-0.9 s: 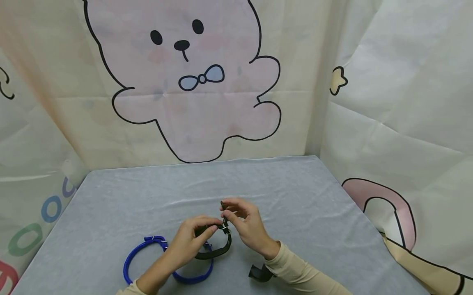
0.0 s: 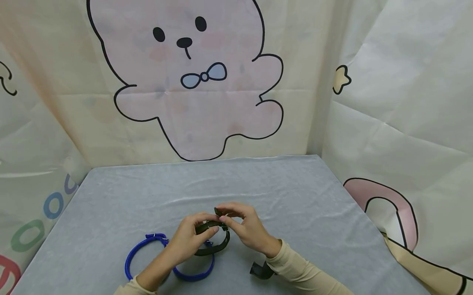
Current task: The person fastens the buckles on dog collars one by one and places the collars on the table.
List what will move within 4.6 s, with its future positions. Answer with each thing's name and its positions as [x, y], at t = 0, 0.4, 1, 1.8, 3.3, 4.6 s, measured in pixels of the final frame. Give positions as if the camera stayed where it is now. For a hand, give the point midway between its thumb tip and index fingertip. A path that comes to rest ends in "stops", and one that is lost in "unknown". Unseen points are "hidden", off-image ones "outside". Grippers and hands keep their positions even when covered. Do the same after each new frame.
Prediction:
left hand: [224, 225] [220, 218] stops

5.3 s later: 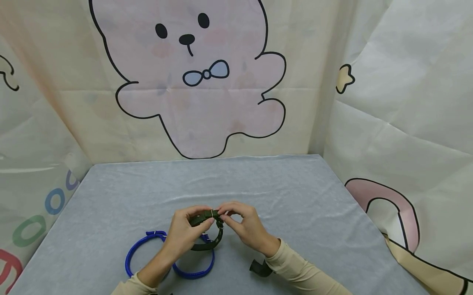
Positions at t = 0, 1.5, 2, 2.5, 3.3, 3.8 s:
dark green dog collar: [205, 230] [213, 224] [217, 224] [222, 224] [230, 231] [234, 239]
left hand: [217, 216] [213, 206] [208, 211] [211, 213] [218, 219] [221, 229]
right hand: [221, 217] [225, 207] [229, 207] [233, 209] [239, 213] [240, 224]

